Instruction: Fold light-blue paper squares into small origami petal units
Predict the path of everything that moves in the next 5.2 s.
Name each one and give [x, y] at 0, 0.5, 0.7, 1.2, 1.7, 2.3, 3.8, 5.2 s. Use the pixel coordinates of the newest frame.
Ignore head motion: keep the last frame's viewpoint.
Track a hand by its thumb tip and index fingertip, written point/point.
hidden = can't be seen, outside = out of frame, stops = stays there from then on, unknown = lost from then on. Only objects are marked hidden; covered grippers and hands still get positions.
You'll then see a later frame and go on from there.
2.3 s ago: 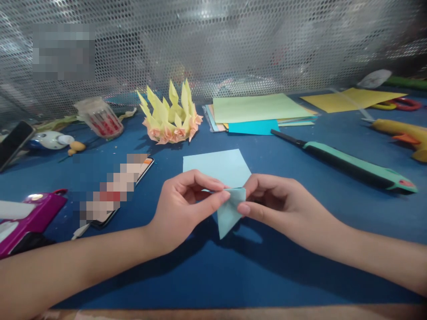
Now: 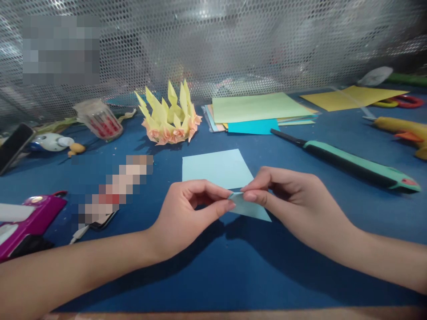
folded light-blue origami paper: [247, 206] [240, 192] [242, 198] [244, 205] [242, 210] [240, 210] [234, 207] [233, 210]
left hand: [238, 208]/[231, 201] [244, 211]/[232, 195] [240, 195]/[233, 203] [235, 202]/[234, 205] [236, 206]/[229, 211] [236, 197]/[223, 207] [231, 184]/[223, 198] [243, 206]/[227, 205]
right hand: [236, 191]/[246, 200] [239, 189]/[245, 190] [243, 198]/[249, 195] [242, 203]/[247, 203] [241, 205]/[245, 209] [236, 206]/[238, 203] [251, 198]/[229, 204] [237, 203]/[240, 184]

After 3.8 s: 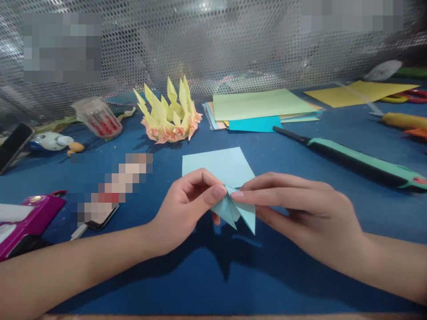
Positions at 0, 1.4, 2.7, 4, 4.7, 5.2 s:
folded light-blue origami paper: [235, 208] [234, 211] [238, 206] [236, 207] [242, 209] [243, 211]
left hand: [231, 184]/[223, 199] [245, 207]/[228, 206] [248, 220]/[234, 222] [235, 195]/[233, 192] [242, 205]/[236, 202] [246, 212]/[234, 203]
right hand: [253, 199]/[229, 205] [238, 204]/[241, 183] [240, 200]/[244, 206] [234, 201]/[261, 222] [242, 195]/[258, 226] [242, 193]/[261, 227]

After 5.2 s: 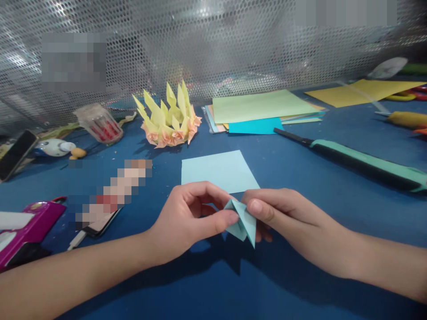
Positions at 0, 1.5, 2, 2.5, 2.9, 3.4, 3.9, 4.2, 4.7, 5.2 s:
folded light-blue origami paper: [242, 220] [244, 225] [241, 225] [235, 222] [239, 216] [240, 213] [238, 230] [241, 229] [236, 214] [227, 199]
left hand: [245, 221]/[233, 212] [248, 229]/[241, 209] [237, 226]/[242, 208] [235, 205]/[234, 208] [242, 211]/[236, 217] [244, 215]/[243, 212] [241, 213]/[235, 222] [249, 229]/[239, 217] [238, 212]/[235, 201] [228, 194]/[217, 182]
right hand: [240, 202]/[262, 238] [242, 204]/[264, 241] [237, 210]/[258, 237] [228, 241]/[250, 238] [234, 219]/[247, 236] [234, 205]/[259, 234] [237, 207]/[273, 236] [239, 210]/[269, 240] [239, 206]/[254, 233] [240, 209]/[251, 221]

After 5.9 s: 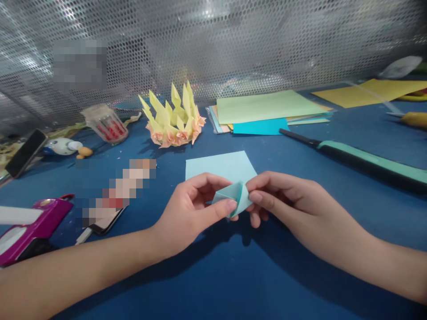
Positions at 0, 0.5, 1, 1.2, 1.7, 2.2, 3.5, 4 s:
folded light-blue origami paper: [234, 197] [231, 201] [233, 205] [235, 211] [235, 212] [236, 197] [231, 196] [231, 201]
left hand: [245, 210]/[233, 191] [244, 216]/[236, 204] [246, 215]/[238, 200] [252, 226]/[241, 201] [250, 229]/[243, 201] [249, 220]/[243, 191] [243, 199]/[237, 207] [243, 206]/[235, 211]
right hand: [243, 189]/[246, 204] [241, 206]/[243, 206] [237, 228]/[244, 217] [236, 231]/[241, 219] [237, 232]/[251, 214] [238, 212]/[265, 193] [237, 206]/[247, 215] [235, 213]/[245, 217]

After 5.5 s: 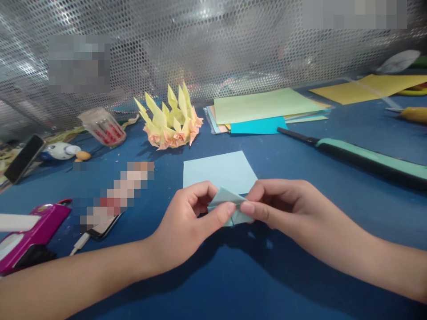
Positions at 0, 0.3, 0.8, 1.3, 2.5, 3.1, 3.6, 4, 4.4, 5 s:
folded light-blue origami paper: [230, 205] [226, 200] [225, 205] [227, 198] [231, 212] [237, 211] [230, 202] stops
left hand: [238, 202]/[220, 215] [236, 197]/[228, 202] [233, 200]/[227, 198] [240, 205]/[240, 189] [228, 208]/[241, 203] [234, 205]/[220, 201] [231, 198]/[230, 182] [224, 193]/[217, 182] [229, 198]/[239, 199] [228, 208]/[239, 202]
right hand: [234, 212]/[247, 219] [243, 216]/[244, 215] [244, 215]/[239, 215] [248, 204]/[243, 209] [244, 203]/[240, 190] [240, 205]/[246, 199] [244, 210]/[240, 218] [241, 219]/[232, 222] [240, 216]/[233, 222] [237, 218]/[247, 205]

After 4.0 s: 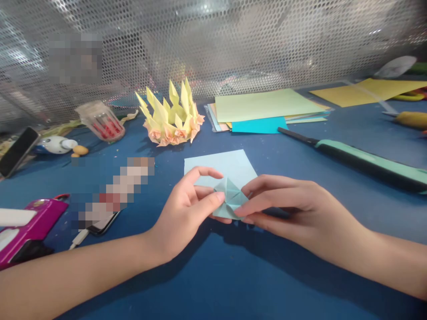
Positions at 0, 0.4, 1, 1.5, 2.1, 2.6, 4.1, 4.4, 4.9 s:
folded light-blue origami paper: [230, 198] [231, 199] [232, 199] [231, 201] [231, 199] [234, 201] [242, 203] [241, 209] [241, 199]
left hand: [227, 191]/[220, 180] [232, 196]/[242, 197] [231, 206]/[242, 200] [231, 209]/[238, 199] [238, 207]/[237, 182] [240, 210]/[239, 179] [246, 210]/[236, 197] [243, 212]/[232, 219] [254, 232]/[229, 178]
right hand: [245, 217]/[236, 219] [244, 214]/[237, 220] [242, 215]/[250, 203] [242, 210]/[250, 200] [250, 201]/[245, 203] [245, 207]/[246, 209] [241, 203]/[247, 212] [241, 209]/[246, 218] [263, 203]/[250, 218]

